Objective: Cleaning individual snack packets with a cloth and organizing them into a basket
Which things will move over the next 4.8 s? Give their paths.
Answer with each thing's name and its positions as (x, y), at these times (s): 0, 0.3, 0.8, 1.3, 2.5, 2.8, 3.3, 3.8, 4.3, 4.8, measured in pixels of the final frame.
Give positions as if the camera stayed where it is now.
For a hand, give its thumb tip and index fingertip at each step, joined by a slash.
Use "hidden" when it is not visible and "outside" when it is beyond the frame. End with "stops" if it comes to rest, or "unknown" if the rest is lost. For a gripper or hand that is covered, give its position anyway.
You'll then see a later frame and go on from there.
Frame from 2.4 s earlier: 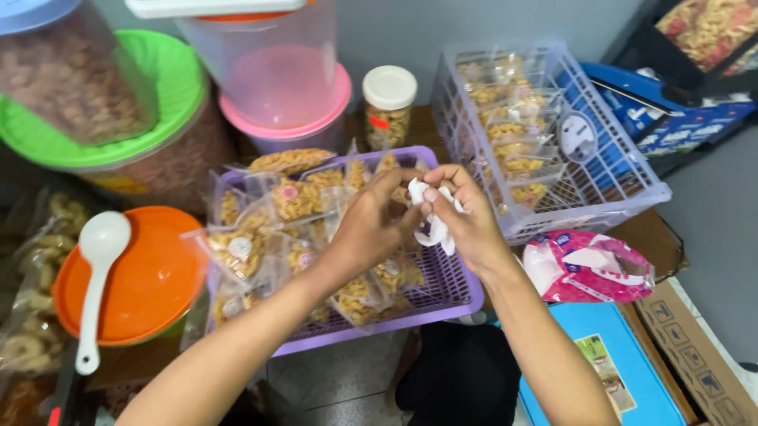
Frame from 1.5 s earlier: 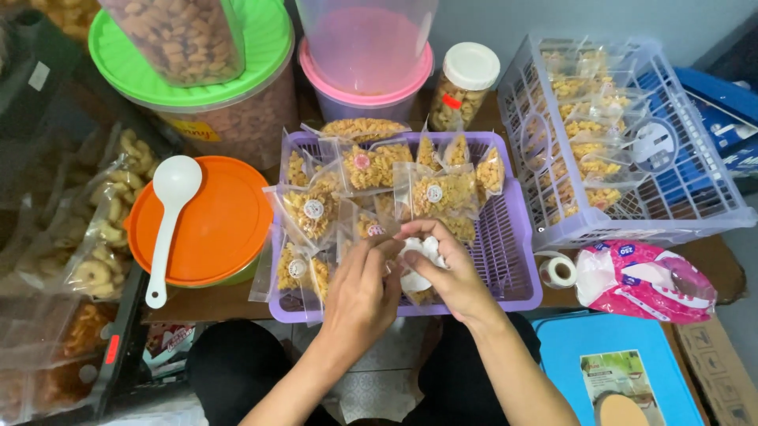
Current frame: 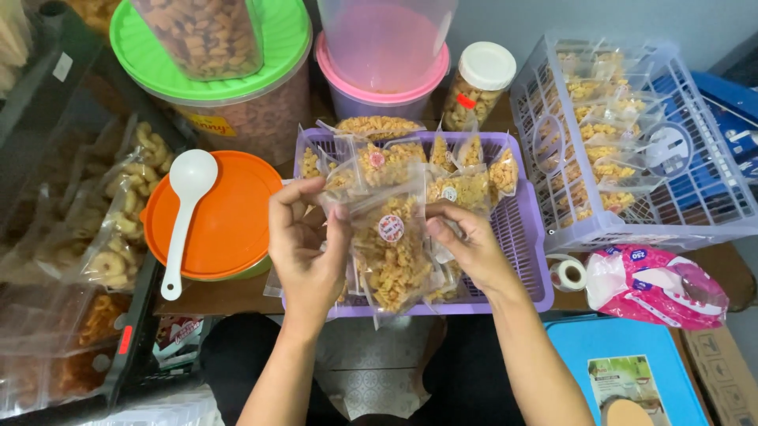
crumpled white tissue: (448, 233) (462, 240) (468, 240) (443, 234) (410, 251) (423, 202) (388, 240) (396, 276) (391, 282) (424, 271)
clear snack packet with pink-print sticker: (388, 246) (408, 245) (415, 237) (411, 237) (414, 232) (412, 242) (401, 228) (381, 224) stops
left hand: (332, 210)/(316, 184) (355, 198)/(338, 176) (382, 232)/(400, 212) (387, 231)/(406, 209) (379, 236)/(396, 220) (382, 240)/(398, 222) (376, 232)/(392, 215) (346, 222)/(360, 245) (349, 223)/(365, 240) (345, 225)/(357, 250)
right hand: (429, 219)/(416, 212) (438, 220)/(431, 226) (450, 218)/(444, 216) (452, 242)/(454, 220) (426, 259)/(412, 243) (448, 204)/(422, 191) (410, 256)/(389, 242) (417, 285)/(399, 276) (401, 292)/(384, 282) (435, 280)/(423, 270)

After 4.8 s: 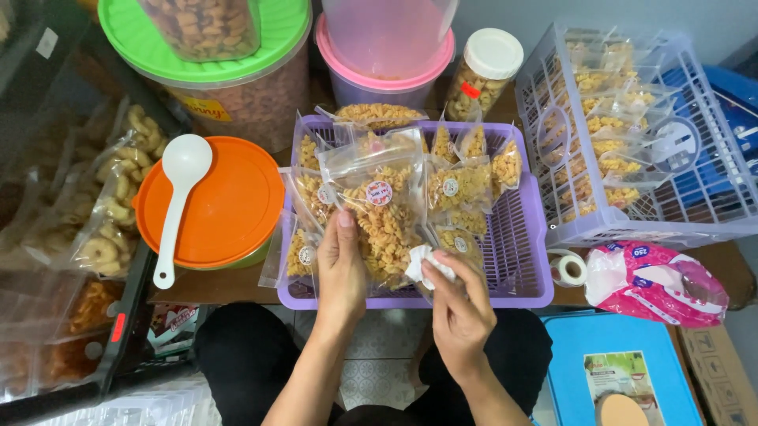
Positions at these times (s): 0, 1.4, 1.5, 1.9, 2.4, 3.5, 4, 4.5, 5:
crumpled white tissue: (425, 265) (400, 271) (392, 273) (416, 250) (411, 252) (397, 210) (404, 215) (396, 268) (381, 293)
clear snack packet with pink-print sticker: (381, 218) (397, 234) (397, 234) (393, 249) (393, 254) (405, 274) (397, 257) (389, 238) (391, 242)
left hand: (345, 216)/(357, 242) (365, 220)/(399, 216) (367, 219)/(391, 217) (358, 221)/(407, 222) (372, 243)/(378, 219) (422, 273)/(417, 212) (361, 229)/(396, 211) (386, 239)/(383, 210) (361, 226)/(362, 211)
right hand: (436, 275)/(425, 264) (415, 289)/(415, 265) (406, 287)/(403, 269) (438, 267)/(429, 253) (427, 288)/(420, 250) (431, 232)/(401, 206) (434, 241)/(407, 219) (407, 288)/(413, 245) (396, 305)/(378, 282)

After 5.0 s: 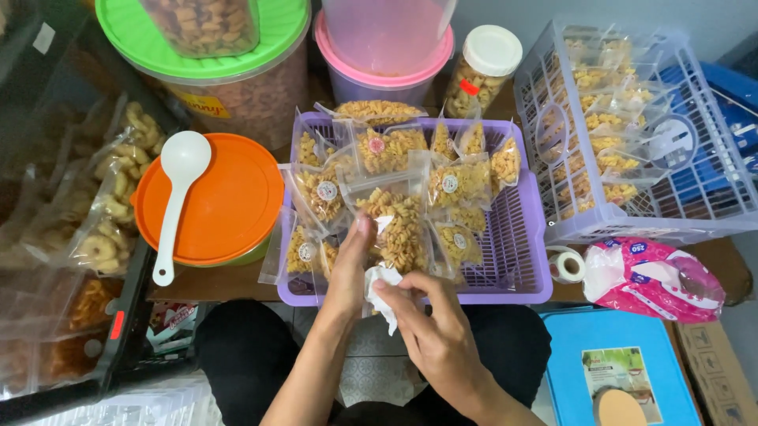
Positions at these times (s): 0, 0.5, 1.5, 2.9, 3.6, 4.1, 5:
crumpled white tissue: (383, 290) (434, 276) (468, 257) (719, 283) outside (691, 150) (666, 160)
clear snack packet with pink-print sticker: (392, 239) (387, 239) (443, 259) (696, 266) outside (687, 145) (660, 146)
left hand: (362, 223)/(364, 209) (354, 220)/(366, 202) (422, 250)/(443, 249) (679, 249)/(674, 239) outside/(757, 97) (663, 107)/(684, 121) (636, 113)/(645, 121)
right hand: (398, 302)/(380, 279) (449, 284)/(439, 261) (482, 267)/(479, 248) (709, 283)/(723, 264) outside (695, 147)/(701, 138) (660, 156)/(664, 141)

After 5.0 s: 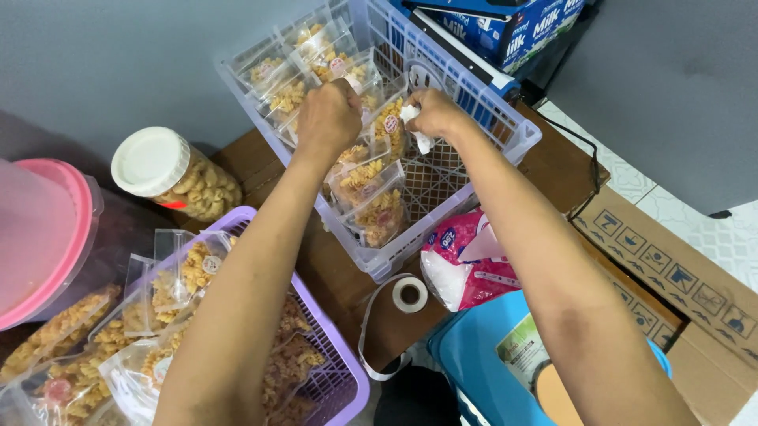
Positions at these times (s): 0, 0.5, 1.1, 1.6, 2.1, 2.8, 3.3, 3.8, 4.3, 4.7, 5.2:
crumpled white tissue: (416, 124) (415, 128) (420, 79) (296, 240) (218, 353) (191, 376) outside outside outside outside outside
clear snack packet with white sticker: (148, 369) (148, 369) (148, 369) (148, 369) (148, 369) (135, 384) outside outside outside outside outside
left hand: (339, 112)/(354, 113) (356, 116)/(352, 115) (339, 111)/(335, 108) (203, 311)/(204, 291) (146, 410)/(114, 418) (167, 414)/(139, 414) outside outside outside outside outside
right hand: (404, 129)/(402, 105) (406, 133)/(406, 117) (411, 88)/(410, 60) (283, 246)/(258, 201) (199, 361)/(183, 323) (187, 388)/(164, 354) outside outside outside outside outside

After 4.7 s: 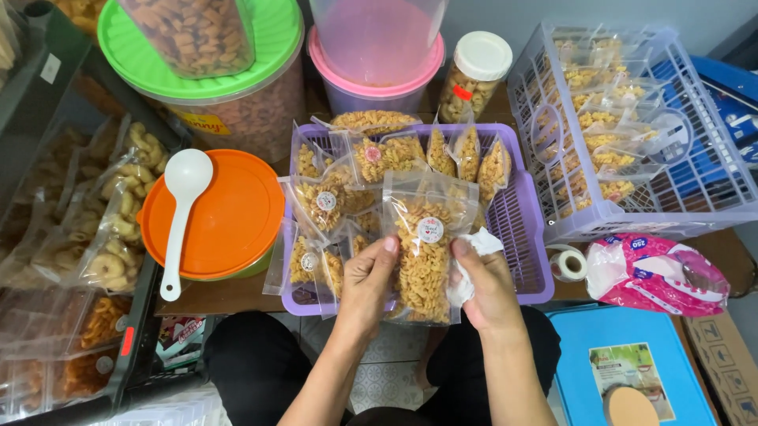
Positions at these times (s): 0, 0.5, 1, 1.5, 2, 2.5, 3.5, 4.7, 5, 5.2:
crumpled white tissue: (474, 258) (440, 258) (406, 260) (420, 233) (402, 212) (441, 205) (457, 270) (413, 291) (402, 302) (413, 280)
clear snack packet with white sticker: (426, 250) (414, 234) (408, 227) (413, 238) (411, 257) (412, 243) (389, 232) (401, 246) (401, 242) (408, 243)
left hand: (390, 249)/(406, 244) (387, 236)/(403, 234) (382, 236)/(391, 217) (397, 238)/(408, 220) (400, 248)/(411, 231) (385, 243)/(398, 228) (353, 228)/(373, 209) (373, 233)/(410, 225) (377, 240)/(400, 233) (378, 230)/(400, 232)
right hand: (456, 243)/(453, 256) (454, 263)/(453, 246) (422, 278)/(415, 248) (439, 238)/(429, 209) (410, 222)/(405, 192) (458, 216)/(451, 194) (467, 276)/(471, 256) (430, 284)/(427, 262) (418, 302)/(396, 295) (429, 277)/(411, 270)

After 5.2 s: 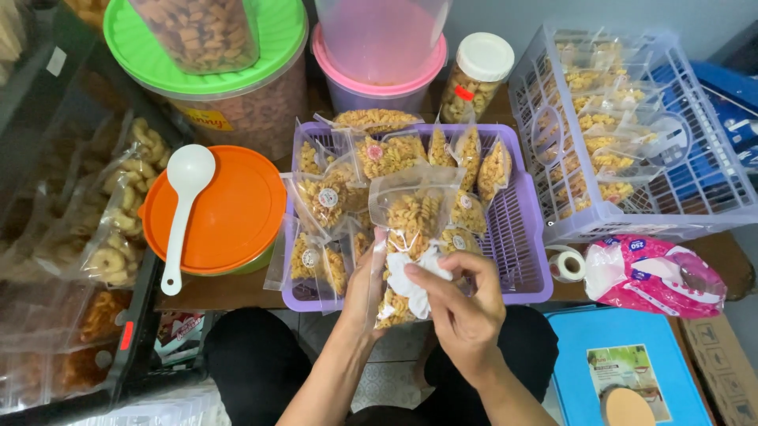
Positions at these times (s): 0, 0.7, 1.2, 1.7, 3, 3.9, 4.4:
crumpled white tissue: (415, 276) (410, 239) (401, 286) (413, 299) (663, 281) outside (691, 172)
clear snack packet with white sticker: (410, 239) (408, 258) (399, 241) (406, 238) (653, 256) outside (679, 159)
left hand: (381, 226)/(402, 230) (397, 240)/(417, 226) (374, 229)/(409, 236) (383, 226)/(411, 231) (646, 264)/(635, 223) outside (671, 128)/(694, 134)
right hand: (431, 273)/(413, 266) (435, 238)/(404, 230) (415, 282)/(393, 272) (434, 298)/(410, 288) (652, 285)/(668, 271) outside (704, 163)/(692, 159)

